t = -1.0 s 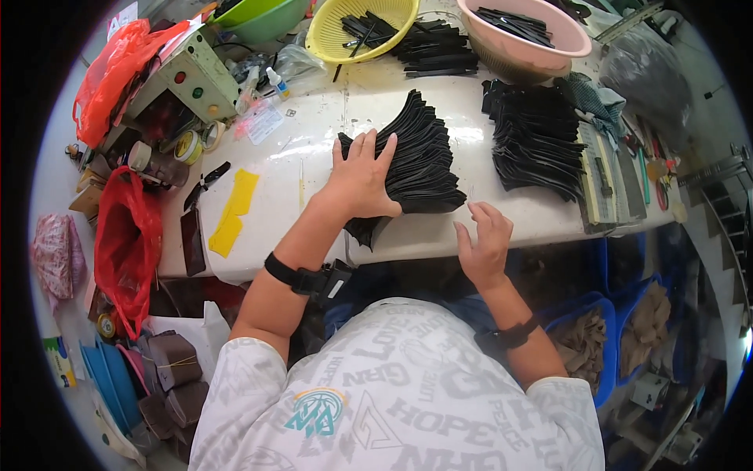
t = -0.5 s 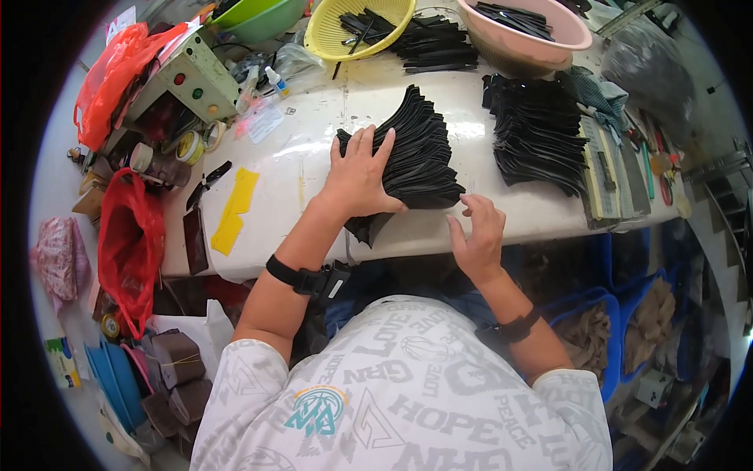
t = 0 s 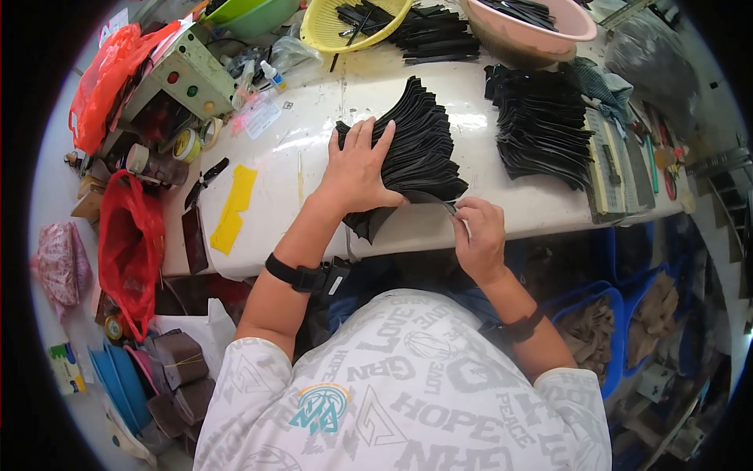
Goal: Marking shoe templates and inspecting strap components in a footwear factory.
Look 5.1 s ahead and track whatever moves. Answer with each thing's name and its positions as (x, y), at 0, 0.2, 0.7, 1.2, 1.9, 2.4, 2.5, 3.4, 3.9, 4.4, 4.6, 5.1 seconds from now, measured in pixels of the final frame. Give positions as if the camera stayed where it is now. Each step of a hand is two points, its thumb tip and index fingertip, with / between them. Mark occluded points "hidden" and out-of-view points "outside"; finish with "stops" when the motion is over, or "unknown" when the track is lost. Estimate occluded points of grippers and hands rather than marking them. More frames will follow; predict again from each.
right hand: (458, 218)/(462, 212) (460, 213)/(463, 201) (464, 213)/(468, 199) (465, 217)/(465, 213) (464, 218)/(464, 201) (462, 219)/(461, 201) (460, 216)/(461, 194) (459, 215)/(459, 199) (455, 212)/(456, 186) (454, 208)/(456, 191) (452, 210)/(455, 191) (449, 204)/(457, 184)

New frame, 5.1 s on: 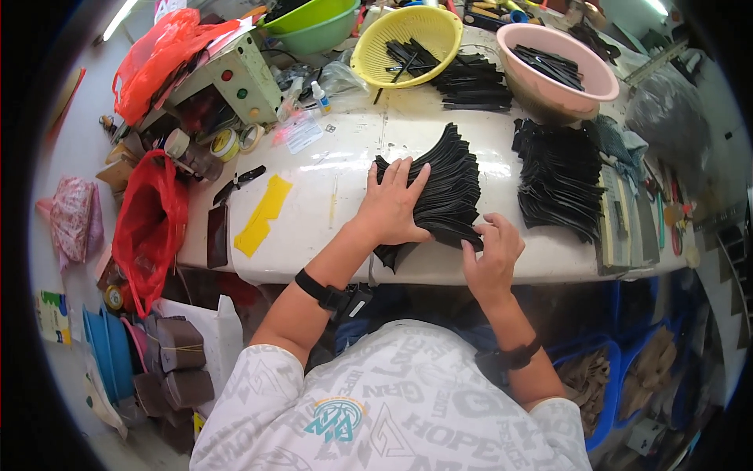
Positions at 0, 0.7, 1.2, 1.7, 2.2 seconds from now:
right hand: (469, 244)/(478, 226) (466, 244)/(474, 223) (462, 243)/(471, 215) (462, 242)/(467, 219) (455, 244)/(471, 207)

